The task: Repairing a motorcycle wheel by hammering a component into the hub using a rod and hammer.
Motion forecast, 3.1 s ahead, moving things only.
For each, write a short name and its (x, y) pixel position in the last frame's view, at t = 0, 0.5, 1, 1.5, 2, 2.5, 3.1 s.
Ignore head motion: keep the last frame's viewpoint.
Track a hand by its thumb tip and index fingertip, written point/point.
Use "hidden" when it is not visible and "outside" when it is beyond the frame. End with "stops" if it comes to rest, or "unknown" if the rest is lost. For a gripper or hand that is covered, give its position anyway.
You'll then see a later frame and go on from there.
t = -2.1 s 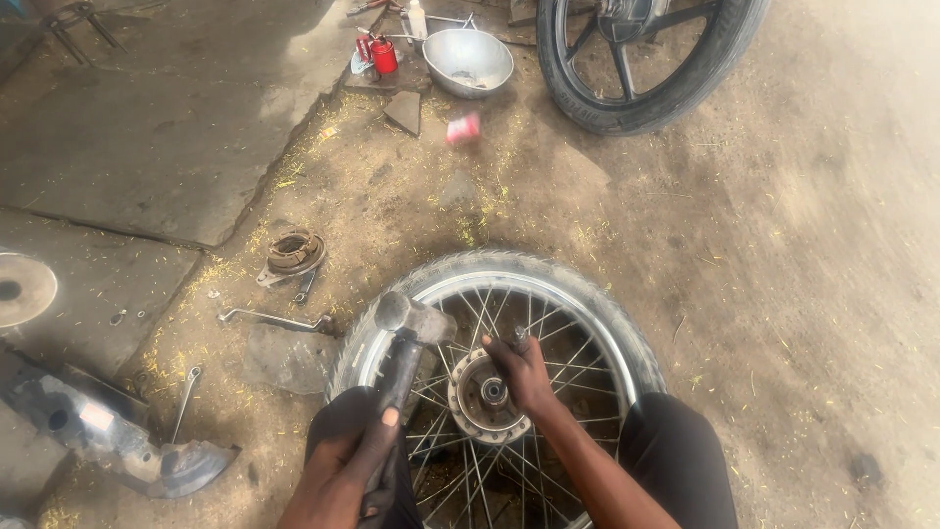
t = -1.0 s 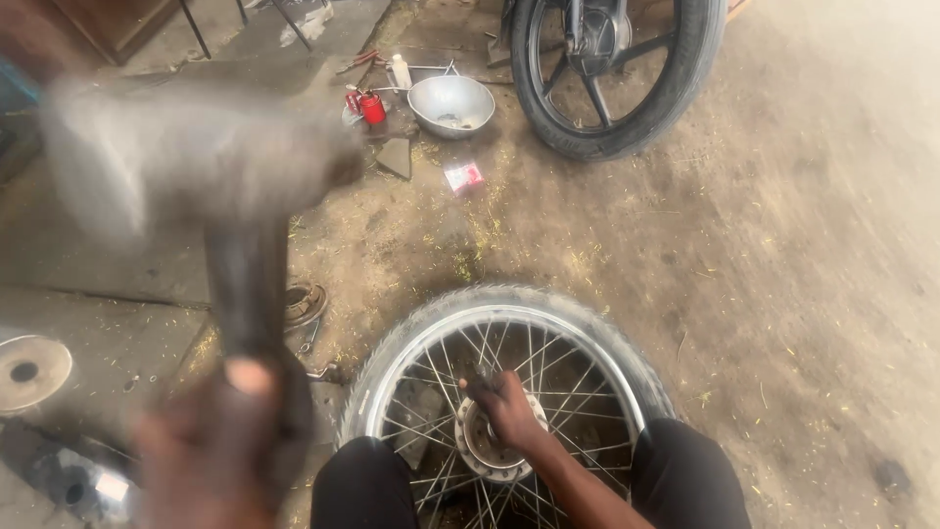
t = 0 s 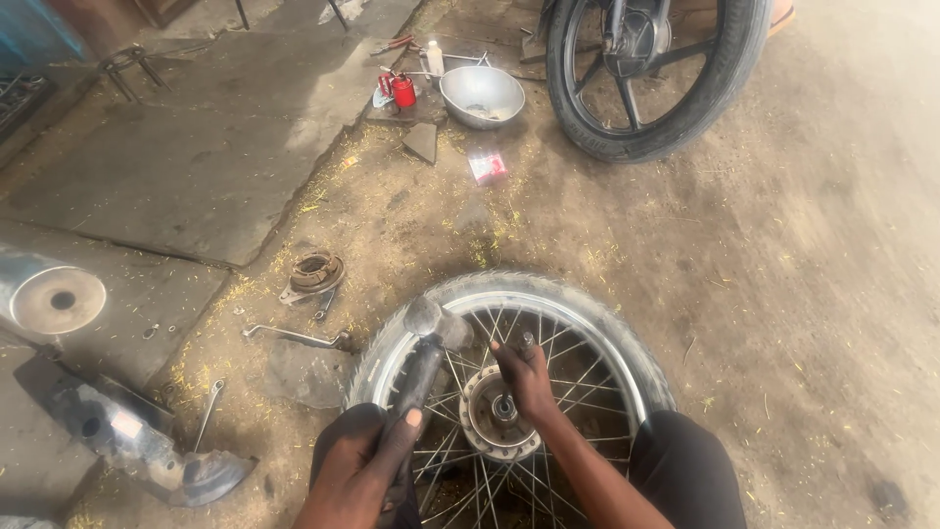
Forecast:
hammer with dark handle: (417, 376) (457, 354) (447, 261) (472, 356) (453, 359) (474, 358) (465, 252)
left hand: (412, 414)/(397, 459) (447, 393)/(433, 441) (439, 332)/(428, 389) (464, 396)/(440, 453) (444, 395)/(434, 445) (466, 397)/(441, 448) (453, 324)/(411, 394)
right hand: (495, 345)/(510, 374) (486, 350)/(500, 378) (487, 358)/(499, 384) (504, 344)/(510, 365) (497, 356)/(505, 381) (497, 363)/(490, 375) (485, 359)/(493, 382)

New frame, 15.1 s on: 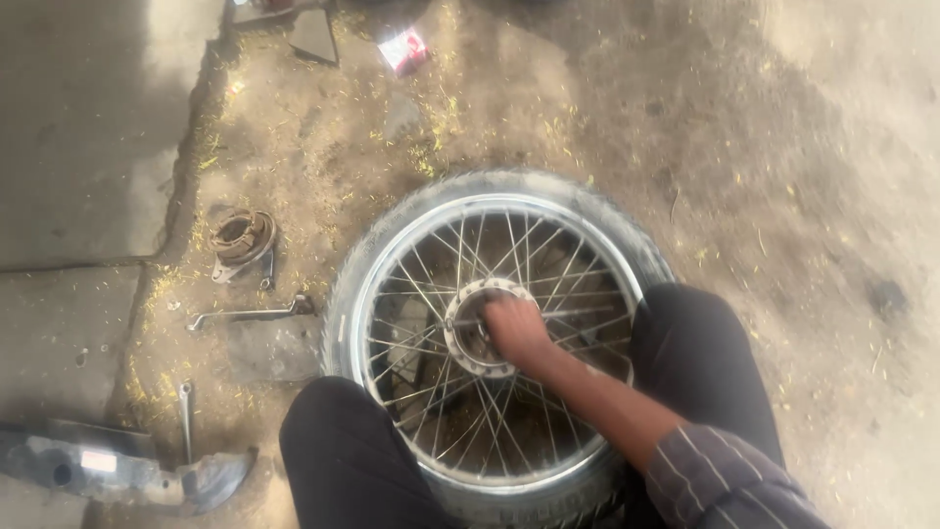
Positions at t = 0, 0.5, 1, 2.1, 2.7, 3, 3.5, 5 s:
hammer with dark handle: hidden hidden (440, 358) (478, 356) (475, 350) (459, 338) (473, 360) (456, 330)
long metal axle rod: (529, 319) (529, 295) (600, 271) (612, 262) (609, 264) (609, 260) (599, 262) (607, 258)
right hand: (492, 339)/(490, 327) (501, 279)/(507, 278) (572, 224)/(564, 234) (592, 217)/(575, 229) (584, 218)/(571, 231) stops

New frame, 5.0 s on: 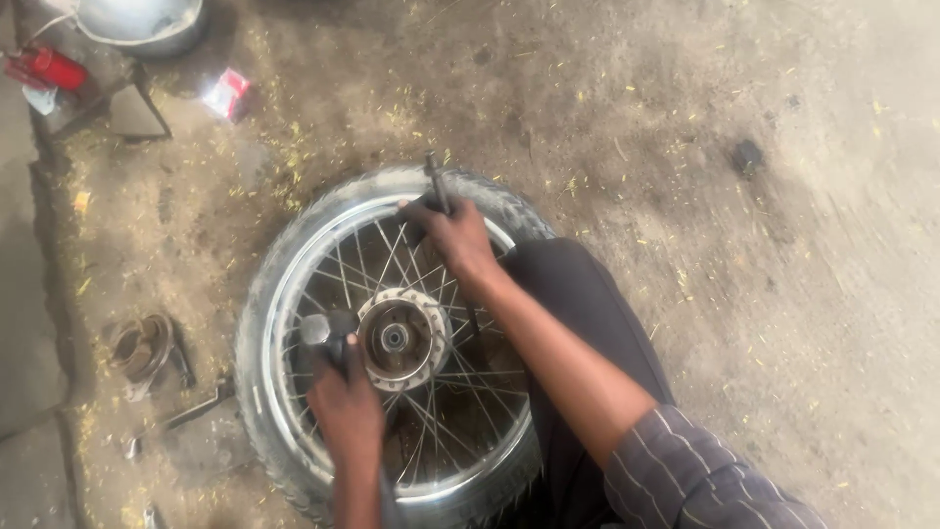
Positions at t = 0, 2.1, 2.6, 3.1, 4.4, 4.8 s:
long metal axle rod: (452, 238) (404, 336) (420, 325) (415, 330) (420, 327) (410, 330)
right hand: (407, 210)/(409, 223) (393, 343)/(392, 331) (392, 348)/(399, 338) (393, 349)/(391, 330) (394, 345)/(401, 333) (383, 349)/(390, 330)

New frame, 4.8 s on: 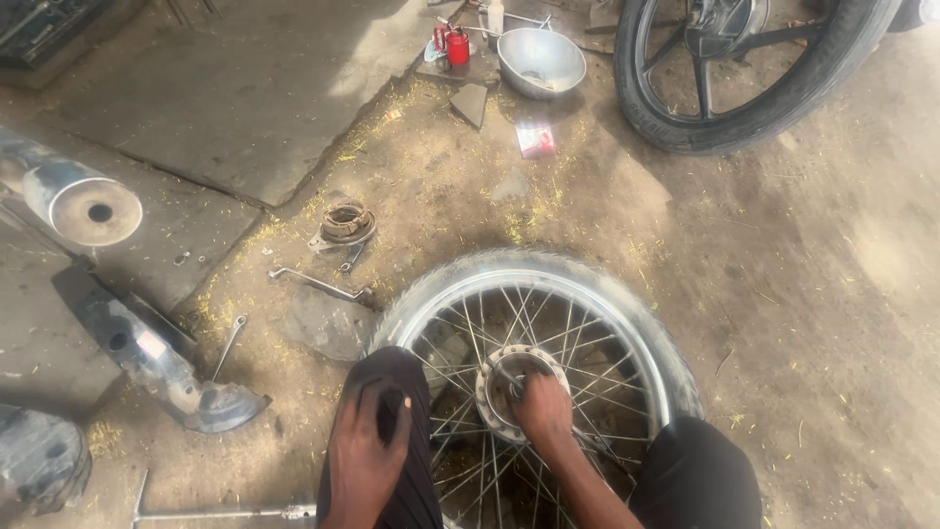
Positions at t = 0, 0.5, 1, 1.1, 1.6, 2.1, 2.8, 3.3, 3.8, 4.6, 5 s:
long metal axle rod: (540, 401) (544, 406) (550, 404) (546, 405) (549, 402) (548, 405) (548, 409) (584, 408) (578, 390) (625, 378) (669, 374)
left hand: (404, 404)/(391, 384) (407, 406)/(392, 385) (407, 404)/(393, 385) (406, 404)/(393, 386) (406, 406)/(392, 386) (404, 405)/(391, 386) (408, 406)/(395, 387) (506, 389)/(507, 370) (525, 384)/(523, 370) (535, 404)/(534, 375) (527, 410)/(532, 382)
right hand: (510, 396)/(525, 388) (518, 398)/(528, 395) (517, 395)/(528, 394) (517, 397)/(527, 399) (518, 398)/(528, 396) (520, 399)/(529, 394) (517, 395)/(530, 390) (549, 386)/(556, 385) (550, 389)/(557, 384) (596, 347)/(595, 347) (649, 329)/(643, 329)

